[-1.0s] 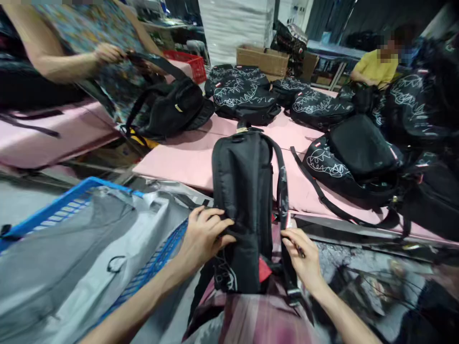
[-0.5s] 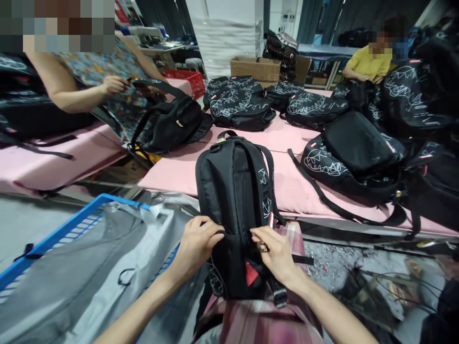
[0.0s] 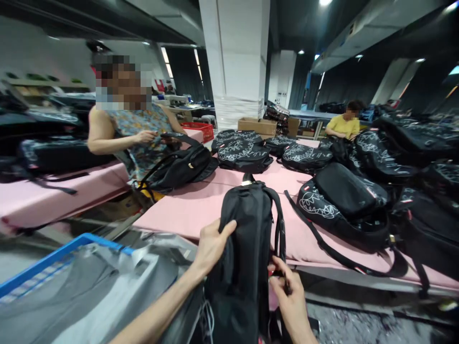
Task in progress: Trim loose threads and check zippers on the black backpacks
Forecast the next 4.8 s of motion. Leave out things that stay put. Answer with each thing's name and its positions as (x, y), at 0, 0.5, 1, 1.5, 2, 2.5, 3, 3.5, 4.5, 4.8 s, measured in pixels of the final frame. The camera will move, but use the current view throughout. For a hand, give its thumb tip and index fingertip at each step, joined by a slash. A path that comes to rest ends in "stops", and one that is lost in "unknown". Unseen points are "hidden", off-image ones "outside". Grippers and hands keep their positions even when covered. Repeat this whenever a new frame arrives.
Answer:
black backpack with white scribbles: (244, 260) (289, 203) (287, 205) (288, 206) (288, 206) (293, 209) (299, 213) (291, 208) (266, 173) (259, 176)
small black thread snips: (284, 281) (338, 261) (338, 202) (346, 199) (347, 201) (352, 200) (348, 205) (367, 183) hidden hidden
left hand: (235, 219)/(236, 222) (267, 222)/(271, 219) (283, 219)/(286, 212) (296, 185)/(296, 185) (299, 178)/(296, 181) (308, 174)/(297, 181) (319, 175)/(320, 169) (296, 170)/(295, 164) (301, 197)/(294, 173) (291, 189)/(293, 164)
right hand: (271, 279)/(273, 260) (318, 243)/(314, 242) (325, 195)/(330, 197) (332, 192)/(327, 196) (334, 192)/(329, 196) (339, 193)/(333, 198) (334, 197)/(329, 203) (362, 177)/(359, 179) unknown

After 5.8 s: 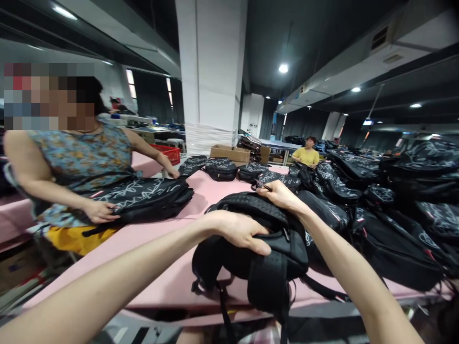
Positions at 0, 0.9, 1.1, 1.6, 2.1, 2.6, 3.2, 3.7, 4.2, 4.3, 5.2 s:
black backpack with white scribbles: (255, 248) (260, 234) (262, 237) (267, 239) (268, 238) (268, 237) (270, 238) (270, 237) (273, 236) (274, 237) (269, 256)
small black thread snips: (263, 187) (299, 247) (301, 251) (326, 239) (329, 242) (318, 233) (328, 248) (325, 247) (306, 254) (305, 254) (320, 256)
left hand: (267, 254)/(262, 251) (280, 203)/(261, 212) (283, 206)/(265, 217) (284, 212)/(273, 221) (285, 210)/(273, 220) (286, 211)/(274, 222) (286, 211)/(276, 222) (287, 212)/(274, 224) (273, 212)/(271, 213) (255, 216)/(251, 215) (258, 272)/(256, 275)
right hand: (254, 190)/(267, 197) (291, 235)/(285, 244) (293, 241)/(285, 247) (319, 240)/(322, 228) (321, 239)/(320, 235) (316, 233)/(313, 232) (320, 242)/(317, 238) (319, 239)/(314, 238) (294, 247)/(296, 254) (295, 245)/(296, 254) (304, 251)/(312, 261)

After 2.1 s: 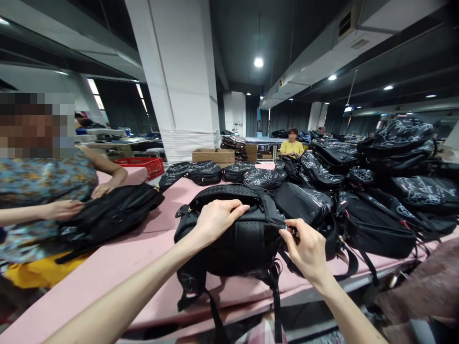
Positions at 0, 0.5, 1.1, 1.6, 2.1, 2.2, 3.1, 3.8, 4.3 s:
black backpack with white scribbles: (229, 237) (229, 236) (231, 237) (231, 236) (231, 235) (233, 235) (231, 256) (203, 307) (220, 311)
small black thread snips: (293, 231) (283, 223) (292, 238) (290, 237) (270, 247) (268, 247) (285, 247) (267, 265) (258, 274)
left hand: (247, 206)/(239, 218) (248, 207)/(239, 219) (249, 207)/(241, 219) (248, 208)/(238, 222) (226, 210)/(230, 211) (206, 218)/(207, 217) (211, 276)/(215, 278) (194, 206)/(207, 207) (207, 274)/(215, 283)
right hand: (284, 230)/(285, 225) (280, 224)/(280, 223) (284, 233)/(281, 230) (283, 230)/(279, 229) (256, 242)/(260, 249) (258, 240)/(260, 249) (269, 244)/(279, 253) (255, 206)/(258, 208) (247, 274)/(256, 276)

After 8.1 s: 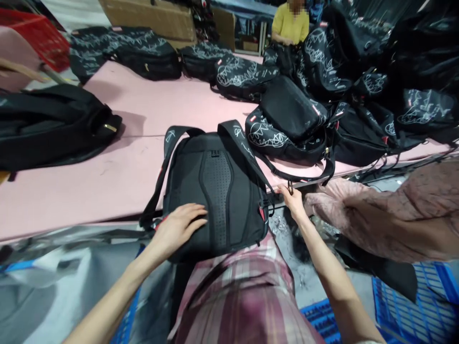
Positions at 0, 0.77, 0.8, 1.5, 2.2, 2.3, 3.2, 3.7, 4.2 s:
small black thread snips: (290, 188) (248, 219) (250, 219) (272, 225) (247, 233) (247, 232) (249, 227) stops
left hand: (206, 222)/(207, 217) (217, 242)/(220, 239) (219, 240)/(223, 238) (240, 223)/(240, 227) (236, 234)/(236, 234) (237, 238)/(235, 235) (240, 232)/(242, 237) stops
right hand: (281, 188)/(276, 189) (254, 219)/(248, 217) (256, 218)/(250, 218) (268, 225)/(264, 226) (250, 237)/(248, 232) (250, 236)/(248, 232) (253, 230)/(253, 224) stops

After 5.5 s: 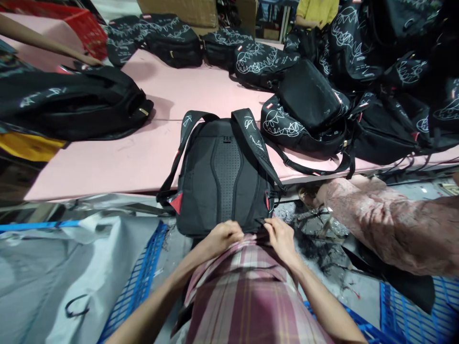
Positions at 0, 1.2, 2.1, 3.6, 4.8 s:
black backpack with white scribbles: (224, 178) (238, 178) (240, 177) (238, 180) (226, 176)
small black thread snips: (263, 223) (289, 219) (236, 241) (286, 205) (213, 181)
left hand: (240, 232)/(237, 246) (249, 215)/(246, 217) (223, 241)/(223, 217) (218, 203)/(218, 204) (199, 186)/(205, 186)
right hand: (268, 224)/(266, 222) (290, 220)/(285, 217) (234, 244)/(229, 244) (282, 204)/(282, 204) (216, 181)/(218, 179)

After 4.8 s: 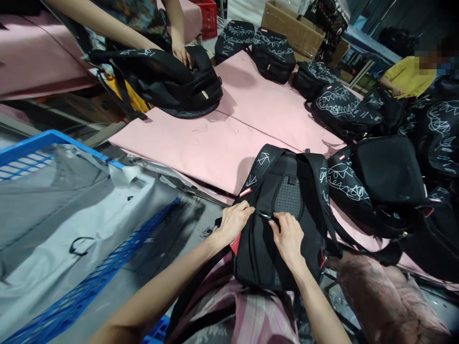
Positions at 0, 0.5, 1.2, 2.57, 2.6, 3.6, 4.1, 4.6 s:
black backpack with white scribbles: (281, 218) (281, 218) (280, 221) (288, 222) (289, 221) (289, 229) (294, 228) (292, 227)
small black thread snips: (268, 217) (262, 213) (273, 217) (307, 175) (307, 176) (306, 219) (304, 201) (306, 204)
left hand: (251, 212)/(253, 212) (249, 211)/(250, 213) (229, 202)/(231, 204) unknown
right hand: (273, 221)/(273, 217) (263, 216)/(263, 212) (279, 221)/(277, 218) (313, 178)/(308, 181) (313, 180)/(308, 182) (316, 230)/(307, 220) (309, 205)/(307, 198) (306, 207)/(303, 206)

